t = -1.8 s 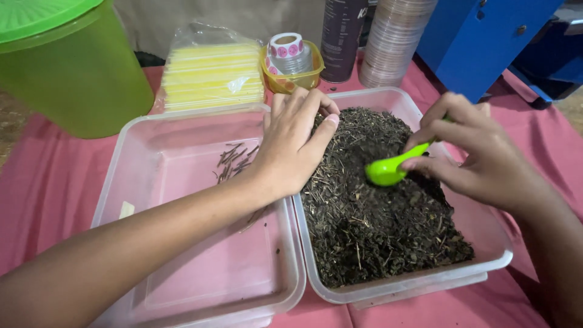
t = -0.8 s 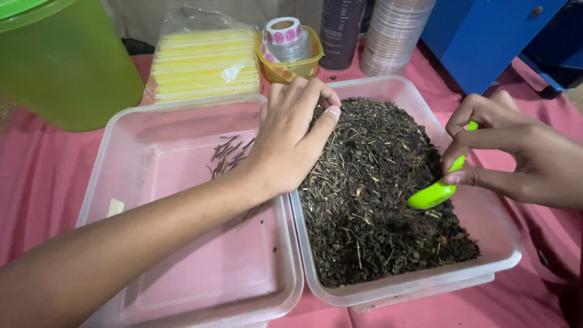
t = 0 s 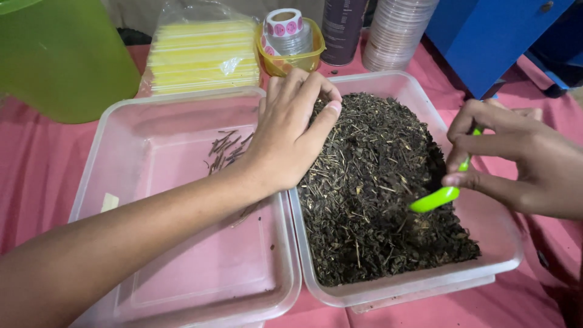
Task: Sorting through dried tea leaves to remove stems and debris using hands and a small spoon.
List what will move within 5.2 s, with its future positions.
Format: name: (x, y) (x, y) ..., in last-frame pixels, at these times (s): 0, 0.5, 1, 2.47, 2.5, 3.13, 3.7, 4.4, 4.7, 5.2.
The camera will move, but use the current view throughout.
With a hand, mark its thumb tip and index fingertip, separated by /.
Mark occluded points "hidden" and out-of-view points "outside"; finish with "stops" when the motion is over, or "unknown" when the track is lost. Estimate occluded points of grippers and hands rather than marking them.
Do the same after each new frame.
green plastic spoon: (448, 186) (432, 237) (390, 192) (341, 138) (337, 141) (384, 71) (385, 98) (374, 99) stops
left hand: (336, 105)/(336, 104) (335, 105)/(335, 104) (331, 100)/(332, 103) (295, 81)/(317, 79) (297, 81)/(317, 79) (327, 103)/(327, 106) (302, 87)/(321, 99) (311, 91)/(324, 86) stops
right hand: (448, 183)/(449, 180) (434, 223)/(438, 221) (395, 199)/(407, 181) (354, 140)/(334, 139) (354, 143)/(333, 142) (402, 58)/(406, 57) (378, 81)/(376, 61) (325, 184)/(307, 189) (329, 173)/(314, 171) (319, 182)/(300, 159)

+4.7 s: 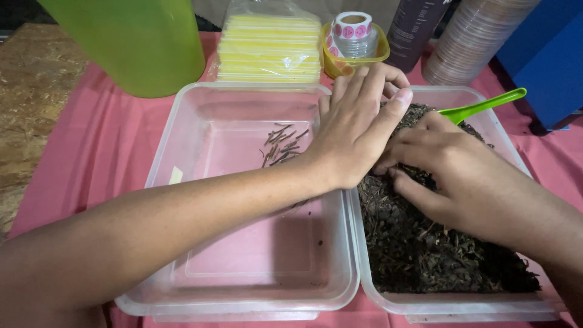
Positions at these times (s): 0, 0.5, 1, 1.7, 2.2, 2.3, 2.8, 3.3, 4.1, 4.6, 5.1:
left hand: (404, 96)/(406, 94) (402, 95)/(404, 96) (417, 126)/(406, 121) (426, 139)/(420, 129) (427, 140)/(422, 129) (426, 140)/(423, 128) (427, 138)/(423, 132) (432, 142)/(423, 134) (431, 141)/(427, 134) stops
right hand: (393, 179)/(375, 175) (379, 186)/(364, 161) (439, 147)/(442, 138) (441, 146)/(453, 134) (440, 148)/(453, 140) (439, 147)/(453, 137) (441, 148)/(447, 135) (439, 151)/(451, 140) (441, 148)/(449, 138) (443, 146)/(451, 143) (447, 146)/(454, 146)

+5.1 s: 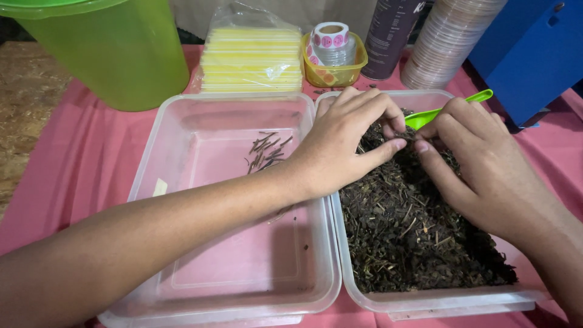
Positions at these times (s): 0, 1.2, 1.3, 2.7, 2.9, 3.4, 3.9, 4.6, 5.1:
right hand: (420, 146)/(428, 146) (420, 144)/(419, 143) (421, 145)/(428, 149) (416, 150)/(420, 140) (416, 150)/(419, 138) (416, 149)/(417, 139) (414, 153)/(414, 141) (415, 155)/(423, 145) (418, 154)/(424, 143)

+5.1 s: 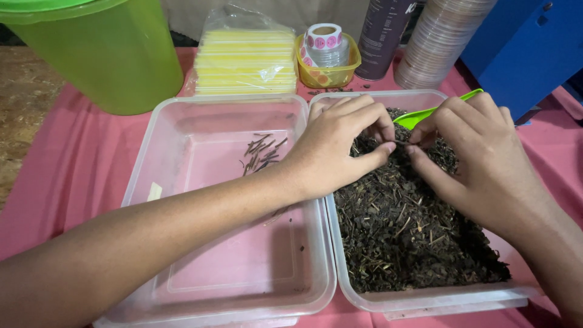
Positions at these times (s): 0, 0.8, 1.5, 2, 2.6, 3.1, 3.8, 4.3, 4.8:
green plastic spoon: (426, 114) (426, 114) (429, 125) (430, 130) (421, 151) (445, 179) (435, 151) (433, 142) (453, 135)
left hand: (393, 148)/(389, 140) (393, 135)/(379, 142) (392, 143)/(384, 138) (392, 135)/(383, 132) (382, 119)/(373, 124) stops
right hand: (411, 154)/(418, 144) (451, 120)/(447, 94) (453, 123)/(470, 116) (446, 135)/(453, 128) (454, 139)/(443, 141) (470, 156)/(463, 153) (452, 142)/(439, 132) (440, 134)/(460, 137) (461, 119)/(500, 143)

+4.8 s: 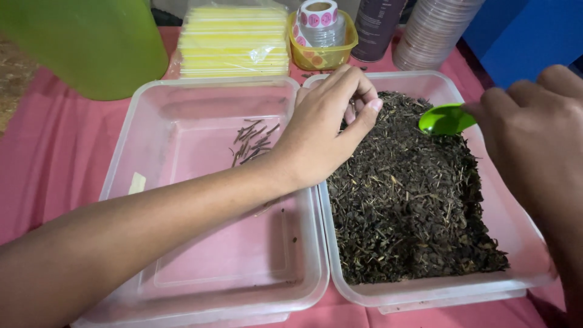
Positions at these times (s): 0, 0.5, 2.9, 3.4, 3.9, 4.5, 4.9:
green plastic spoon: (453, 118) (432, 148) (429, 134) (436, 146) (491, 133) (468, 170) (435, 146)
right hand: (462, 101)/(502, 126) (438, 143)/(467, 153) (461, 126)/(449, 131) (465, 134)/(453, 138) (516, 122)/(514, 130) (472, 161)/(494, 173) (459, 152)/(439, 130)

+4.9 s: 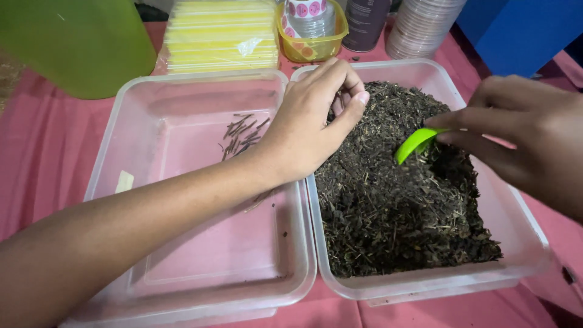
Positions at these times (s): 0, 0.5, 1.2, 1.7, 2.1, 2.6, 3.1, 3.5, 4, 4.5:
green plastic spoon: (424, 137) (462, 215) (447, 183) (434, 151) (440, 102) (428, 112) (429, 144) (451, 146) (422, 128) (430, 183)
right hand: (449, 142)/(429, 120) (470, 198)/(443, 192) (462, 178)/(435, 169) (453, 149)/(429, 140) (465, 80)/(455, 78) (438, 107)/(472, 120) (438, 136)/(469, 151) (439, 130)/(451, 145) (447, 115)/(428, 107) (453, 165)/(433, 159)

